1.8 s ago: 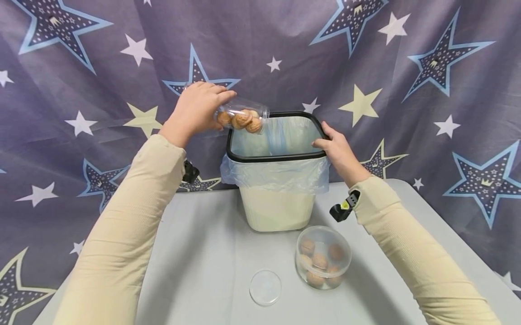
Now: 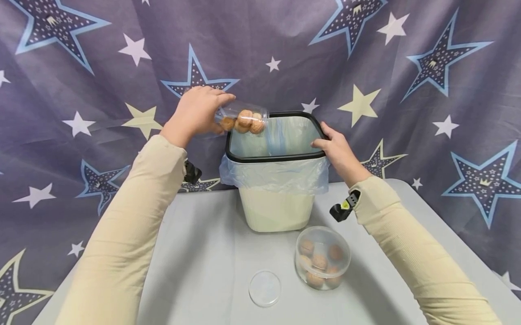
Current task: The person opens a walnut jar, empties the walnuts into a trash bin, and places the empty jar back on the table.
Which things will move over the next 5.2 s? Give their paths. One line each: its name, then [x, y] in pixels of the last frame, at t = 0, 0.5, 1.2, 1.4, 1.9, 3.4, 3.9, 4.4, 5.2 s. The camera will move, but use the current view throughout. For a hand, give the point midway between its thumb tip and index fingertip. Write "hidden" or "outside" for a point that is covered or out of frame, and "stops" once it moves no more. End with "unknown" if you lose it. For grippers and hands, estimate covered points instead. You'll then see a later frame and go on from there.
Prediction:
tall clear plastic jar: [231, 113] [233, 113] [232, 113] [232, 113] [233, 112] [234, 112] [234, 112] [230, 112] [218, 111]
bunch of walnuts: [244, 121] [248, 121] [246, 126] [246, 127] [246, 126] [261, 132] hidden hidden hidden

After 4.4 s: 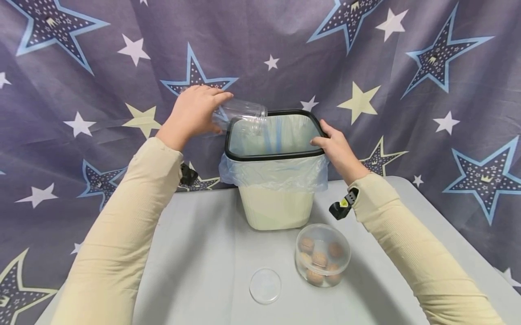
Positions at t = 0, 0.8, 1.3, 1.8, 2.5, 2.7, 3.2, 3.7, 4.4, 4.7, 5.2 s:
tall clear plastic jar: [229, 111] [217, 110] [213, 112] [202, 126] [196, 157] [196, 165] [194, 191] [197, 201] stops
left hand: [221, 114] [207, 114] [201, 119] [193, 131] [191, 160] [191, 169] [191, 191] [193, 201] [193, 205] [189, 202] [177, 185]

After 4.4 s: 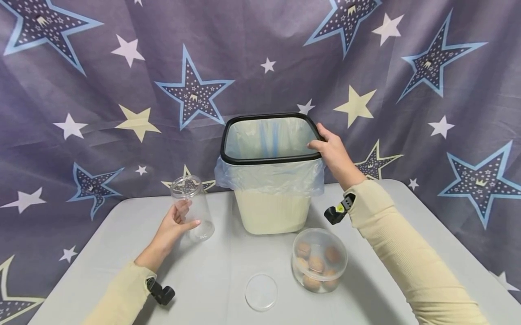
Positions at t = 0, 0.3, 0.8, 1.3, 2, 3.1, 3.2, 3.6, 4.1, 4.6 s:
left hand: [188, 209] [183, 206] [171, 189] [167, 173] [194, 184] [232, 227] [238, 232] [256, 244] [276, 252] [287, 252]
right hand: [308, 134] [308, 133] [308, 133] [308, 133] [316, 130] [341, 201] [343, 205] [341, 225] [333, 244] [330, 250]

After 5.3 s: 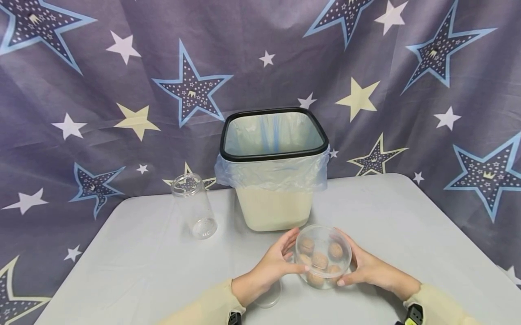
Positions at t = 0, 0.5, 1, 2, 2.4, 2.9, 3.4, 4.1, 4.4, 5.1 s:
round lidded plastic tub of walnuts: [322, 256] [321, 255] [313, 246] [298, 240] [294, 237] [285, 235] [280, 240] [277, 241] [274, 241] [274, 233]
left hand: [298, 244] [301, 245] [293, 237] [276, 231] [272, 225] [263, 220] [258, 222] stops
right hand: [331, 252] [327, 255] [319, 246] [305, 236] [299, 232] [292, 230] [287, 233] [283, 237] [281, 237] [277, 232]

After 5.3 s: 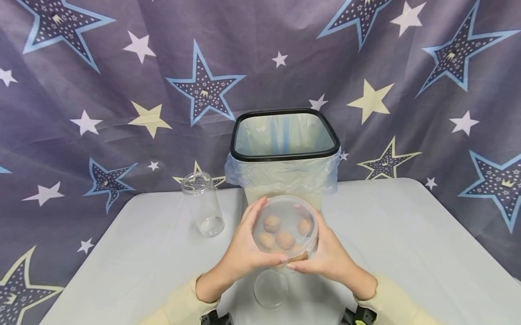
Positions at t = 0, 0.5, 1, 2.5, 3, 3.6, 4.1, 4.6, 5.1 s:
round lidded plastic tub of walnuts: [285, 231] [287, 229] [291, 234] [282, 253] [285, 249] [290, 240] [290, 233] [292, 233] [290, 242]
left hand: [271, 224] [271, 222] [264, 226] [262, 235] [265, 235] [271, 228] [269, 226] [265, 224] [260, 225]
right hand: [288, 231] [288, 230] [294, 234] [290, 249] [291, 247] [294, 239] [294, 233] [297, 233] [294, 241]

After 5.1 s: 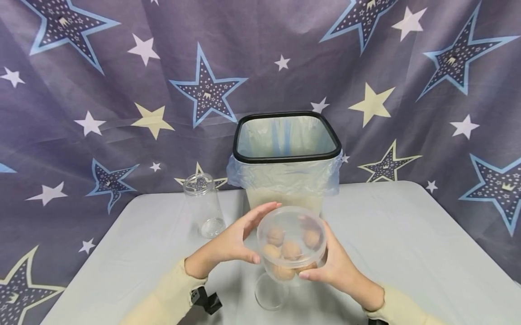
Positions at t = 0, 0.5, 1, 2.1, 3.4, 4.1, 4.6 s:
round lidded plastic tub of walnuts: [291, 244] [286, 254] [285, 254] [287, 238] [292, 245] [286, 263] [284, 268]
left hand: [263, 226] [265, 233] [266, 236] [269, 229] [261, 227] [261, 241] [262, 245]
right hand: [295, 242] [293, 250] [292, 251] [292, 239] [298, 244] [293, 258] [291, 260]

